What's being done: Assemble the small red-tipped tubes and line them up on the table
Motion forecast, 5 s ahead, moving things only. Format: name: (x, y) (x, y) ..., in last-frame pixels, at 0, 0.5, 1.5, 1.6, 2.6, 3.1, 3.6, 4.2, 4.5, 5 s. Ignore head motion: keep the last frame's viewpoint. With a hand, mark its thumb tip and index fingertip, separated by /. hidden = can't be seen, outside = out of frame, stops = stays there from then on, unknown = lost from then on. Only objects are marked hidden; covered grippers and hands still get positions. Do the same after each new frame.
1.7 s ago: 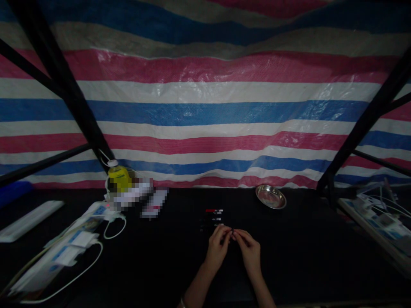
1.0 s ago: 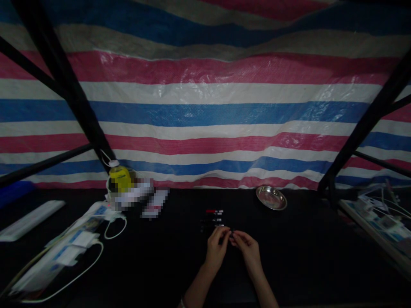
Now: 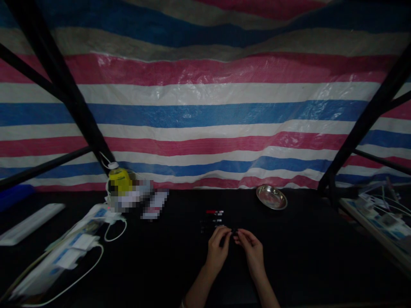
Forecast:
black pen cap: (234, 231) (235, 233) (247, 231) (247, 231) (225, 212) (228, 211) (229, 208) (221, 214) (220, 215) hidden
left hand: (229, 234)/(233, 233) (232, 236)/(236, 235) (235, 239)/(238, 229) (234, 239)/(240, 231) (206, 219)/(204, 212) (205, 217)/(201, 213) (206, 220)/(203, 216) (206, 221)/(204, 219) (207, 223)/(206, 220) (205, 212)/(205, 211)
right hand: (239, 234)/(238, 230) (238, 234)/(238, 230) (250, 232)/(253, 226) (249, 232)/(252, 226) (225, 210)/(226, 207) (231, 209)/(232, 203) (231, 209)/(233, 201) (220, 215)/(223, 204) (220, 215)/(223, 208) (225, 211)/(226, 208)

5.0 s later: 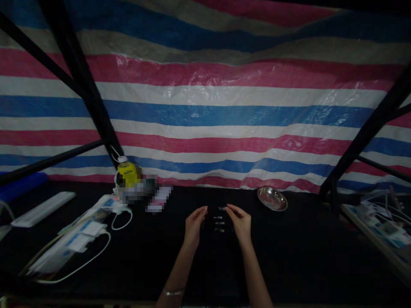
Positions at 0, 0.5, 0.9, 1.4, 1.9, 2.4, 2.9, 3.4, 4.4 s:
red pen cap: (240, 237) (240, 237) (240, 237) (240, 237) (239, 241) (241, 242) (247, 231) (237, 229) (235, 228)
left hand: (207, 208)/(207, 207) (204, 210)/(205, 209) (203, 212)/(205, 211) (202, 213)/(205, 212) (208, 215)/(211, 211) (234, 233)/(240, 228) (230, 234)/(238, 226) (232, 233)/(237, 229) (233, 232)/(237, 233)
right hand: (227, 208)/(227, 205) (223, 210)/(221, 209) (225, 213)/(222, 212) (240, 241)/(244, 232) (244, 243)/(240, 240) (241, 241)/(240, 242) (247, 233)/(246, 226) (238, 226)/(239, 223) (237, 228)/(237, 225)

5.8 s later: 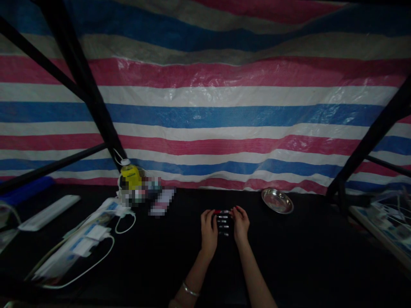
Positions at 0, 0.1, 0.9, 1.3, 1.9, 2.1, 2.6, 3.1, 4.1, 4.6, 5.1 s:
left hand: (214, 217)/(215, 211) (215, 218)/(216, 213) (220, 221)/(222, 215) (221, 221)/(223, 215) (217, 217)/(218, 214) (212, 216)/(216, 215) (213, 219)/(214, 213) (216, 220)/(216, 211) (217, 221)/(218, 213) (217, 221)/(218, 214) unknown
right hand: (234, 208)/(237, 207) (234, 208)/(237, 207) (234, 209)/(235, 206) (232, 210)/(234, 207) (230, 210)/(232, 208) (233, 210)/(235, 207) (231, 211)/(232, 208) (227, 213)/(226, 212) (226, 214)/(222, 211) (225, 215)/(222, 212) (208, 248)/(202, 239)

